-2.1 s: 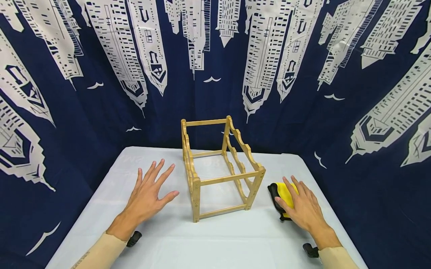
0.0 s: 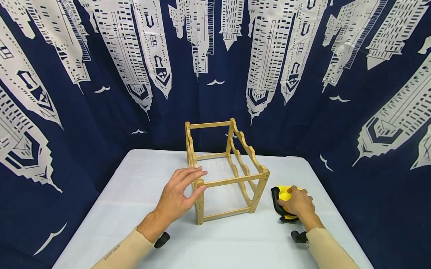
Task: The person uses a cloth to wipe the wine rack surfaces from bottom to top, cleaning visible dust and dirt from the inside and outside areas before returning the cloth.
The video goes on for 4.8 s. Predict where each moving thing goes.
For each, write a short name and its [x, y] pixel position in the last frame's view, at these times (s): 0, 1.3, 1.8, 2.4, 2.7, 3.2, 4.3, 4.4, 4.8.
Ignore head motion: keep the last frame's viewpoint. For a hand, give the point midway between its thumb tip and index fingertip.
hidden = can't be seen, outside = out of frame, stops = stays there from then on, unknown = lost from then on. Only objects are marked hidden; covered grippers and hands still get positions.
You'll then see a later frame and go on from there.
yellow and black cloth: [286, 203] [278, 201] [248, 206] [224, 215] [219, 221] [222, 222] [245, 219] [244, 219] [222, 222]
right hand: [289, 196] [285, 195] [254, 204] [221, 207] [214, 212] [220, 213] [244, 210] [243, 210] [221, 215]

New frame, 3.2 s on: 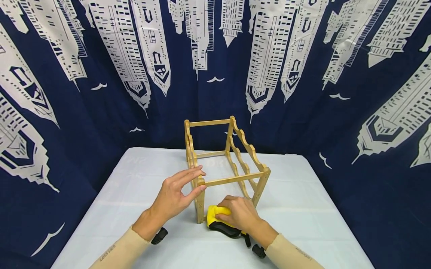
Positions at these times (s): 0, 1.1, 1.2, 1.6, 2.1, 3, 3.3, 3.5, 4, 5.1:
yellow and black cloth: [223, 221] [245, 217] [244, 217] [222, 221] [218, 219] [209, 209] [213, 222] [213, 222] [213, 211] [217, 191]
right hand: [221, 212] [245, 208] [244, 208] [221, 214] [216, 209] [211, 202] [213, 215] [213, 217] [215, 205] [217, 186]

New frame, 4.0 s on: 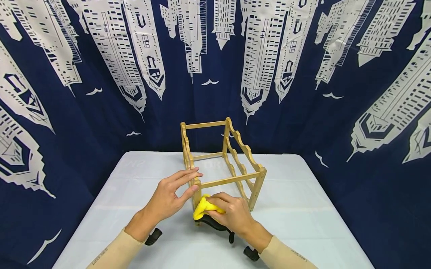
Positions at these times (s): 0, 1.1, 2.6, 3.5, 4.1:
wooden wine rack: [219, 170] [219, 171] [219, 171] [217, 171] [208, 170]
yellow and black cloth: [209, 212] [213, 191] [215, 191] [259, 179] [278, 182]
left hand: [204, 181] [203, 181] [203, 181] [203, 184] [184, 182]
right hand: [211, 206] [212, 187] [216, 185] [261, 168] [282, 172]

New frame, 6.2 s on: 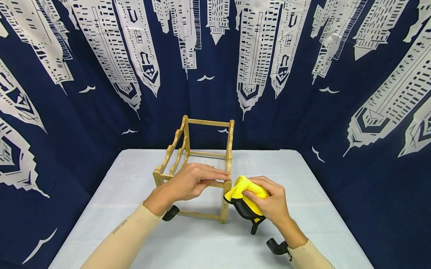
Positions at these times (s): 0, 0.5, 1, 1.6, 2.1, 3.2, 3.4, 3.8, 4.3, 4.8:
yellow and black cloth: [246, 198] [235, 198] [226, 205] [226, 213] [225, 226] [234, 199] [245, 197] [257, 195] [263, 193] [265, 192]
left hand: [228, 181] [224, 182] [224, 182] [224, 182] [223, 182] [223, 179] [228, 180] [229, 183] [217, 183] [199, 180]
right hand: [249, 188] [240, 188] [229, 199] [230, 210] [229, 223] [238, 194] [249, 191] [260, 188] [268, 187] [270, 185]

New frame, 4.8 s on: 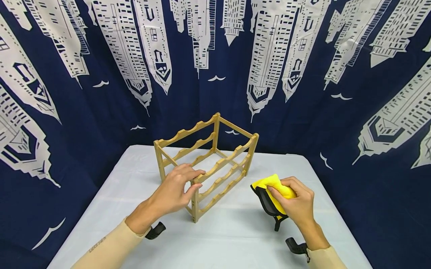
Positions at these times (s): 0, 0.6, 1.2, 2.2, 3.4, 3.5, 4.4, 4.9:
wooden wine rack: [205, 163] [217, 161] [229, 162] stops
yellow and black cloth: [273, 195] [268, 195] [255, 200] [202, 207] [196, 213] [196, 212] [230, 212] [259, 210]
left hand: [208, 179] [197, 173] [193, 166] [199, 165] stops
right hand: [278, 188] [273, 188] [258, 193] [203, 200] [194, 205] [195, 203] [232, 202] [262, 201]

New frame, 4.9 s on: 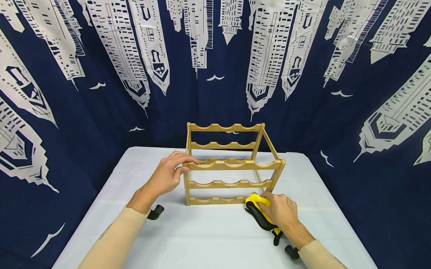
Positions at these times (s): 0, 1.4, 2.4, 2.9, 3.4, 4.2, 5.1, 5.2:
yellow and black cloth: [260, 210] [250, 210] [215, 209] [200, 212] [196, 209] [195, 196] [210, 194] [211, 194]
right hand: [263, 200] [248, 194] [217, 198] [200, 201] [196, 194] [197, 184] [213, 190] [216, 189]

